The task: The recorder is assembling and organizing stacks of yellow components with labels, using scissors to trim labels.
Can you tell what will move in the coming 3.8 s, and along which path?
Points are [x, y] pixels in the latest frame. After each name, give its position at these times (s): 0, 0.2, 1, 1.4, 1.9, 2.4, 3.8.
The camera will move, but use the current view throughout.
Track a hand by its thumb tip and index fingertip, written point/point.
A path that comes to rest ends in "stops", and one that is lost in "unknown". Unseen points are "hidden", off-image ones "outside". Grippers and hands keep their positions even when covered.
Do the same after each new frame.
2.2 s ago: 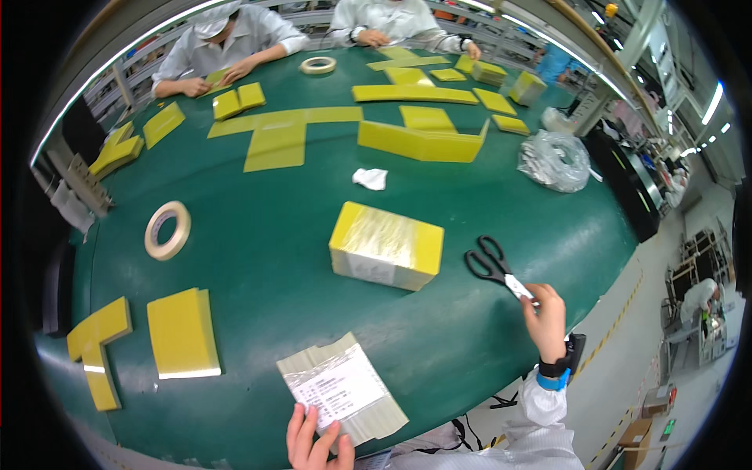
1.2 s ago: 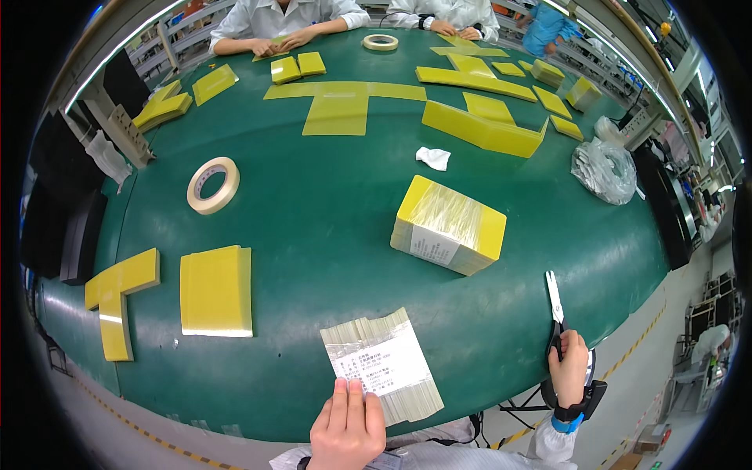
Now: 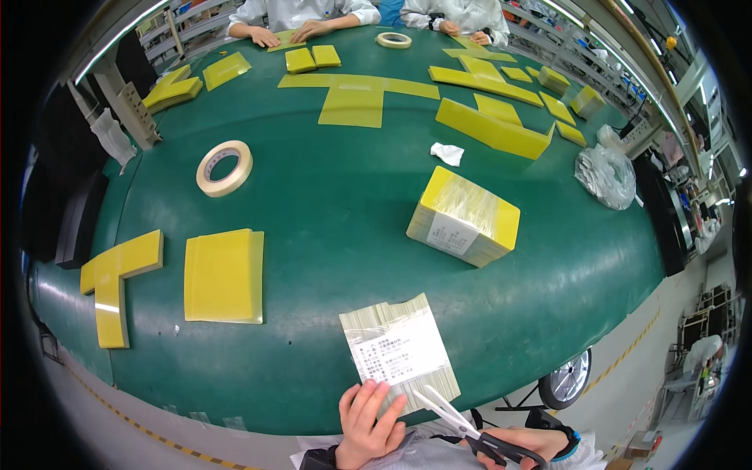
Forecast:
black-handled scissors: [474, 434] [470, 433] [466, 432] [463, 433] [451, 430] [438, 435] [447, 434]
left hand: [400, 415]/[398, 399] [395, 402]/[392, 389] [402, 401]/[403, 383] [395, 397]/[396, 394] [381, 372]/[383, 373] [384, 378]/[386, 378] [382, 375]/[387, 369]
right hand: outside/[471, 444] outside/[467, 447] [504, 465]/[461, 436] [493, 464]/[452, 443] [468, 458]/[455, 463] [446, 464]/[426, 450] [458, 454]/[439, 456]

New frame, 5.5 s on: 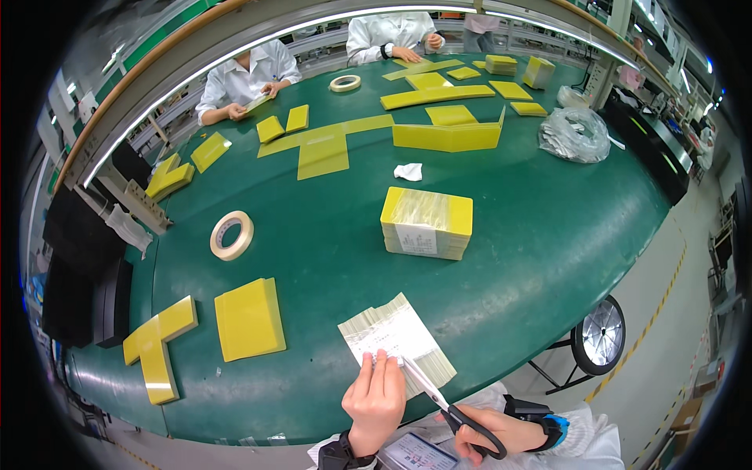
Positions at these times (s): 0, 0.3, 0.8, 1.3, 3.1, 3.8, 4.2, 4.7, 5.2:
black-handled scissors: [449, 409] [446, 407] [445, 405] [444, 405] [446, 404] [454, 390] [452, 393] [451, 400] [448, 402]
right hand: [458, 431]/[445, 432] [454, 426]/[437, 420] [447, 421]/[433, 423] [445, 423]/[439, 427] [446, 423]/[440, 428] [455, 402]/[454, 423] [458, 407]/[452, 423] [452, 423]/[448, 422] [451, 419]/[443, 420]

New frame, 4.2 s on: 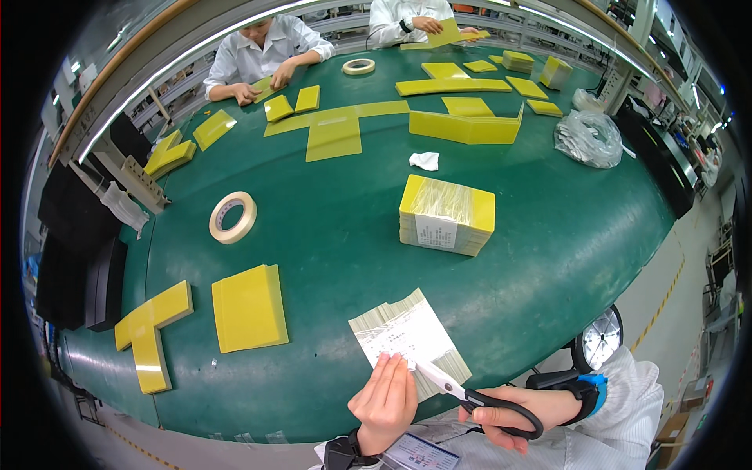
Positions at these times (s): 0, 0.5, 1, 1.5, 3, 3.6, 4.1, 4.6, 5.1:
black-handled scissors: [466, 396] [462, 402] [459, 403] [470, 409] [448, 407] [472, 377] [471, 383] [463, 394] [513, 384]
left hand: [401, 370]/[400, 361] [398, 372]/[397, 363] [395, 369]/[393, 361] [394, 364]/[391, 358] [397, 371]/[397, 364] [396, 371]/[395, 364] [394, 370]/[393, 364] [387, 368]/[384, 362] [388, 367]/[386, 362]
right hand: [473, 411]/[463, 426] [463, 426]/[458, 424] [463, 422]/[452, 422] [482, 426]/[464, 431] [458, 423]/[436, 423] [486, 384]/[464, 407] [485, 393]/[466, 407] [475, 419]/[458, 406] [522, 417]/[499, 388]

